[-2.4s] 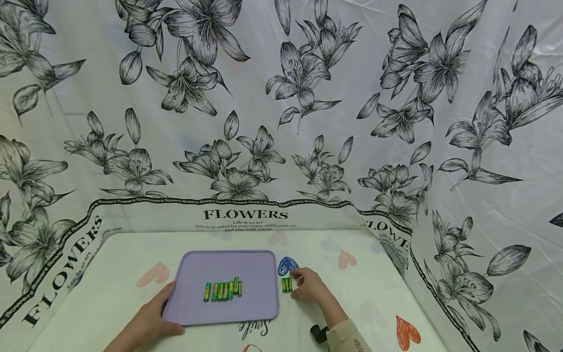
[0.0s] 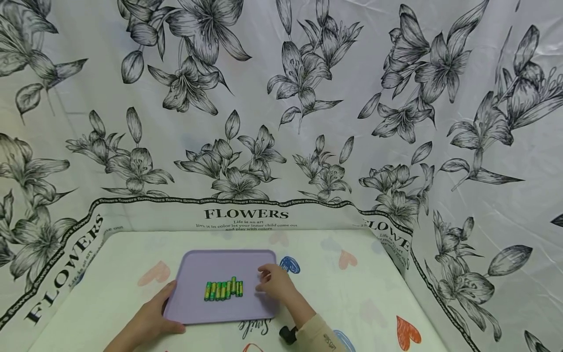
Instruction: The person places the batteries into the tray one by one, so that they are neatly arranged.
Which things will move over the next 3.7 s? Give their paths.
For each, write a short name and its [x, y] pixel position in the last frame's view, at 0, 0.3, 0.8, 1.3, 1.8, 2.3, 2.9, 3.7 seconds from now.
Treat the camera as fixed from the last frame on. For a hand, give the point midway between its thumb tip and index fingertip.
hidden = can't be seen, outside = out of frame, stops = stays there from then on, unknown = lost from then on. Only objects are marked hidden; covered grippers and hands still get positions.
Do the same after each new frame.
green and yellow battery: hidden hidden [288, 284] [272, 278] [245, 288] stops
green and yellow battery: [284, 285] [284, 285] [284, 285] [284, 285] [284, 285] [284, 285] [286, 284] [275, 275]
right hand: [251, 282] [273, 277] [281, 287] [265, 282] [238, 293] [242, 289] [280, 283] [267, 279]

